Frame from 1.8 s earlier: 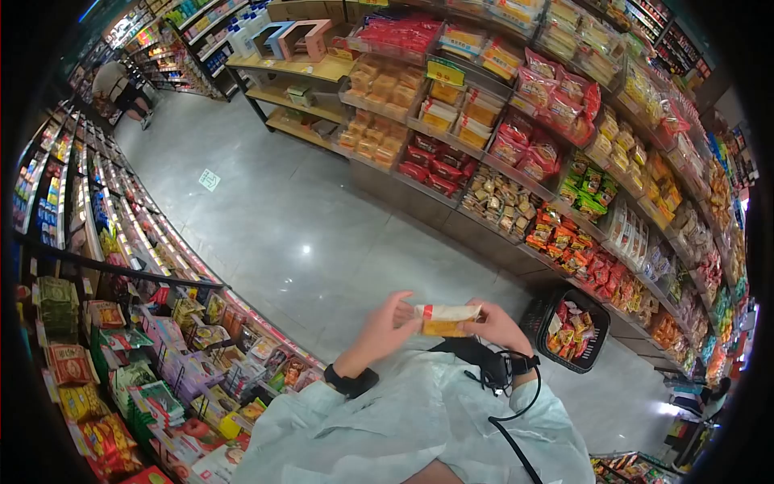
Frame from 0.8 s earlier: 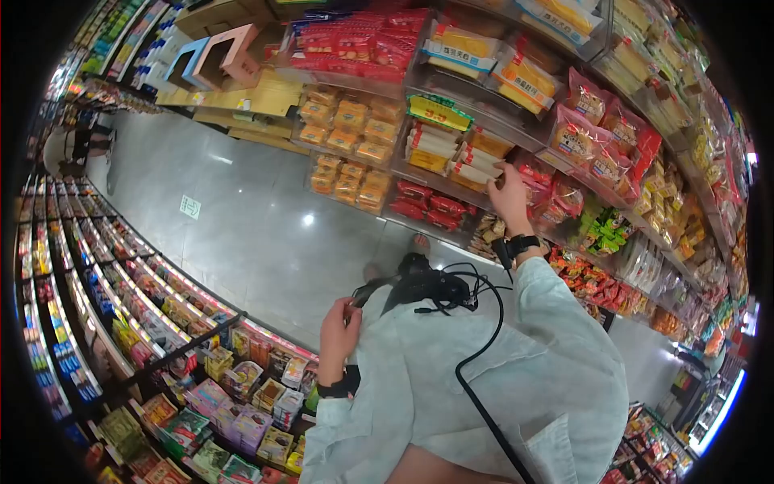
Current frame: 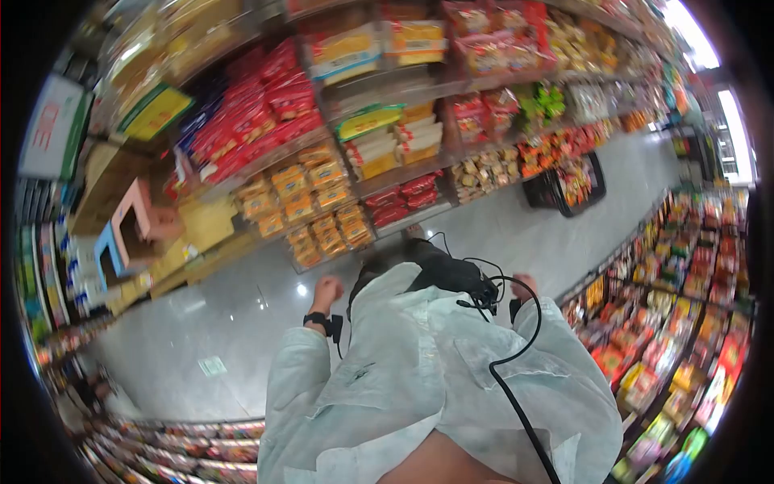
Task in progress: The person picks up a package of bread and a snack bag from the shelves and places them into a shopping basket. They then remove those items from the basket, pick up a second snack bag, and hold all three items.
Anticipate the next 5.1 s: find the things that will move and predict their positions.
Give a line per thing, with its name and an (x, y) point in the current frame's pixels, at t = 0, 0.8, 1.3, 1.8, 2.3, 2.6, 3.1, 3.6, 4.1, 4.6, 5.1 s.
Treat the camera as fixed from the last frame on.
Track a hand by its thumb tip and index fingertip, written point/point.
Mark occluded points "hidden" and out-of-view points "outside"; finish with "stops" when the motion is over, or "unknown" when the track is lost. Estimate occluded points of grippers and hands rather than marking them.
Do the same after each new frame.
left hand: (335, 278)/(338, 281) (404, 243)/(402, 245) (446, 269)/(443, 270) (539, 240)/(535, 240) (536, 241)/(534, 244) (548, 258)/(546, 263) (575, 224)/(570, 229) (587, 235)/(564, 219) stops
right hand: (511, 280)/(510, 280) (497, 358)/(492, 358) (504, 373)/(501, 374) (560, 363)/(557, 361) (576, 338)/(574, 339) (609, 303)/(607, 305) (631, 263)/(629, 264) (600, 194)/(599, 190) (574, 186)/(579, 169) (571, 186)/(575, 172) (577, 184)/(578, 172)

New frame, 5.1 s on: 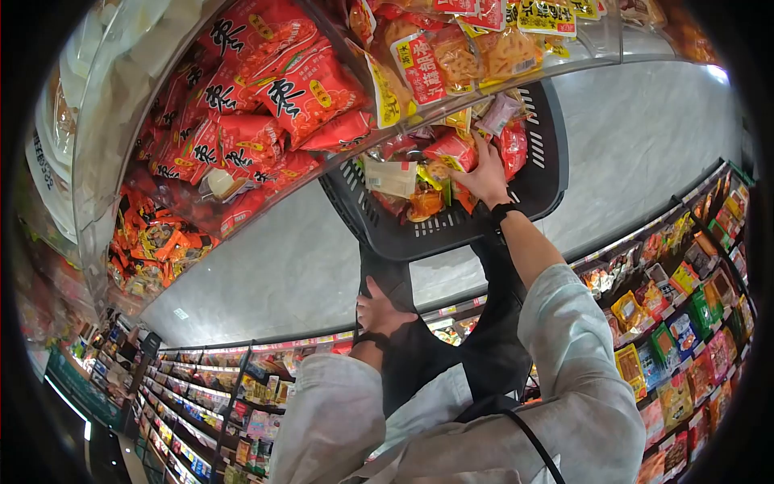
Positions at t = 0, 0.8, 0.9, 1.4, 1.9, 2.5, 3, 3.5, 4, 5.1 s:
red-edged round pastry bag: (450, 150) (408, 173) (383, 166) hidden hidden (384, 192) outside outside outside outside
yellow-edged snack bag: hidden (461, 163) (440, 163) (386, 194) (398, 200) (414, 209) outside outside outside outside
left hand: (412, 319)/(365, 278) (409, 319)/(363, 279) (409, 318)/(363, 279) (407, 319)/(361, 280) (400, 317)/(355, 279) (398, 315)/(353, 278) (338, 377)/(337, 331) outside outside outside
right hand: (451, 172)/(477, 131) (457, 187)/(453, 175) (448, 181)/(448, 177) (403, 207)/(403, 192) (372, 159)/(375, 141) (425, 224)/(423, 218) outside outside outside outside

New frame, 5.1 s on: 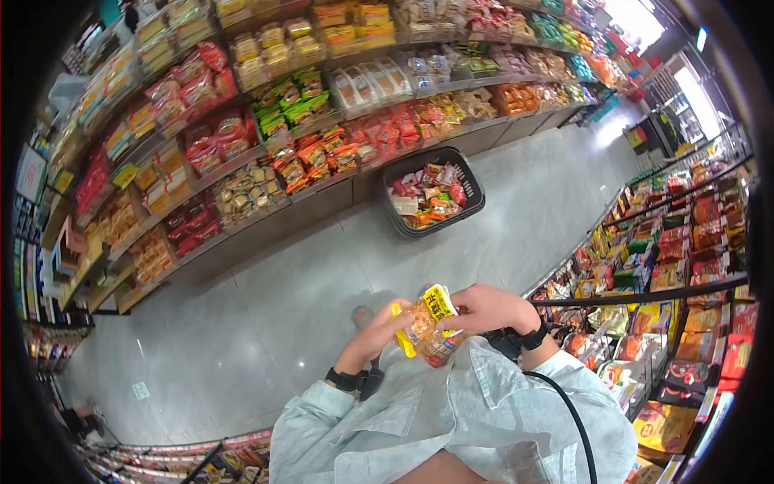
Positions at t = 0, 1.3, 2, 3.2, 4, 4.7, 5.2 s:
red-edged round pastry bag: (440, 342) (576, 218) (603, 159) (586, 82) (599, 97) (621, 116) (630, 127)
yellow-edged snack bag: (423, 321) (568, 198) (596, 147) (578, 72) (594, 94) (615, 114) (625, 125)
small brown wrapped snack: hidden (619, 239) hidden (587, 82) (558, 58) hidden hidden
left hand: (412, 317)/(415, 309) (570, 197)/(562, 198) (599, 145)/(592, 147) (579, 72)/(574, 73) (596, 93)/(591, 95) (618, 114)/(610, 113) (627, 127)/(620, 127)
right hand: (443, 329)/(451, 317) (618, 229)/(616, 227) (581, 269)/(580, 276) (592, 83)/(590, 85) (557, 58)/(556, 56) (617, 102)/(615, 102) (629, 119)/(625, 119)

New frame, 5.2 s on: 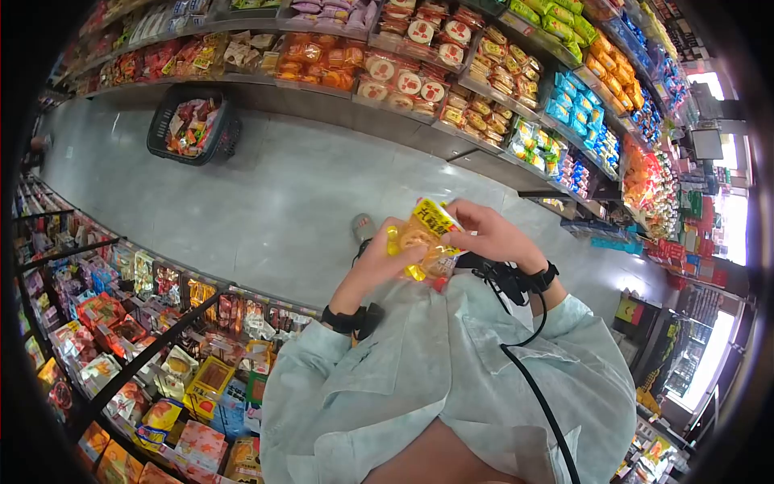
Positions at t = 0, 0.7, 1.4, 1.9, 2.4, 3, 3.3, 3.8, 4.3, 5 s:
red-edged round pastry bag: (438, 258) (505, 238) (510, 245) (512, 241) (366, 245) (203, 274) (138, 278) (98, 232) (69, 190) (68, 119)
yellow-edged snack bag: (422, 237) (513, 236) (500, 241) (491, 235) (316, 259) (164, 285) (108, 294) (84, 244) (53, 198) (55, 135)
second yellow-edged snack bag: hidden hidden (511, 247) (505, 242) (336, 255) (171, 277) hidden hidden hidden (56, 133)
left hand: (420, 246)/(414, 230) (506, 246)/(499, 231) (503, 249)/(498, 233) (488, 244)/(483, 226) (310, 276)/(308, 247) (162, 294)/(165, 283) (107, 300)/(111, 287) (83, 249)/(87, 236) (51, 203)/(56, 192) (52, 139)/(57, 133)
right hand: (447, 236)/(444, 223) (534, 239)/(530, 229) (548, 243)/(536, 225) (532, 240)/(522, 223) (368, 253)/(354, 233) (176, 276)/(171, 269) (113, 257)/(114, 257) (82, 206)/(86, 206) (61, 169)/(64, 166) (57, 116)/(64, 112)

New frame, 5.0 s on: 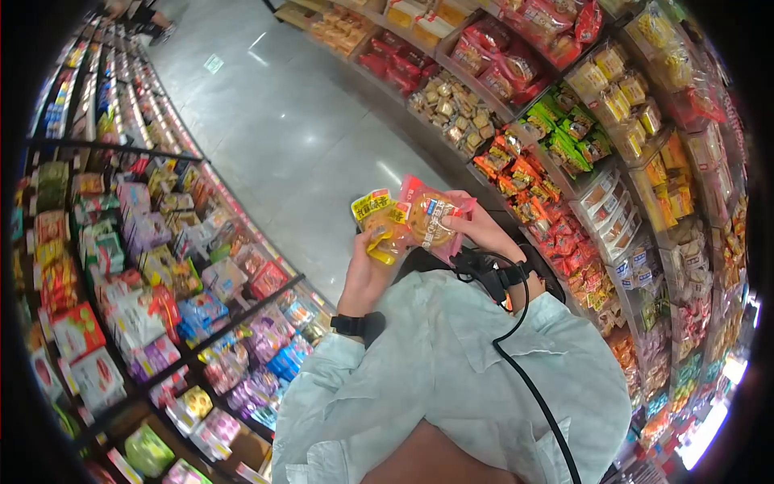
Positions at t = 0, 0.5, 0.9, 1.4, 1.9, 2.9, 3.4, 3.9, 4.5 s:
red-edged round pastry bag: (434, 219) (468, 86) (473, 49) (468, 51) (475, 53) stops
yellow-edged snack bag: (377, 221) (303, 121) (295, 89) (324, 35) (324, 48) (307, 193) (306, 250) (346, 292) (406, 339)
second yellow-edged snack bag: (391, 230) (305, 114) (299, 74) (328, 20) (313, 34) (293, 167) (299, 233) (350, 283) (419, 326)
left hand: (368, 229)/(386, 221) (291, 115)/(304, 114) (285, 81)/(296, 82) (311, 24)/(325, 27) (309, 30)/(322, 28) (293, 167)/(300, 163) (303, 243)/(327, 234) (357, 293)/(370, 280) (426, 340)/(422, 331)
right hand: (443, 220)/(441, 199) (463, 79)/(479, 71) (474, 49)/(486, 38) (470, 39)/(479, 32) (316, 23)/(338, 16) (292, 196)/(301, 193) (294, 260)/(303, 255) (337, 302)/(343, 297) (405, 349)/(407, 342)

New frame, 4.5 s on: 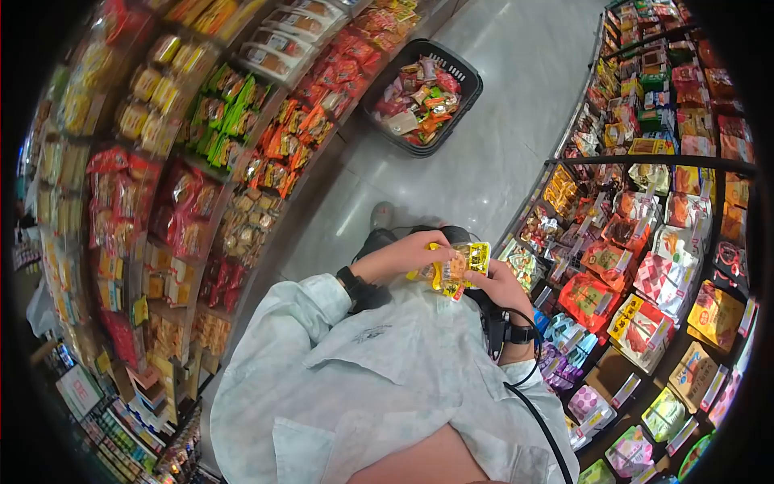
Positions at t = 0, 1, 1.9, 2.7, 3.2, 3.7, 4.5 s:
yellow-edged snack bag: (460, 267) (562, 142) (561, 65) (469, 56) (396, 10) stops
second yellow-edged snack bag: (435, 270) (488, 76) outside outside hidden hidden hidden
left hand: (453, 254)/(448, 252) (484, 79)/(480, 76) (516, 47)/(511, 51) (487, 35)/(484, 41) (424, 7)/(421, 14) (461, 141)/(464, 148) (458, 204)/(459, 208)
right hand: (466, 275)/(462, 268) (581, 137)/(576, 137) (573, 52)/(568, 54) (556, 13)/(550, 14) (579, 66)/(575, 65) (587, 91)/(584, 91) (566, 202)/(563, 198)

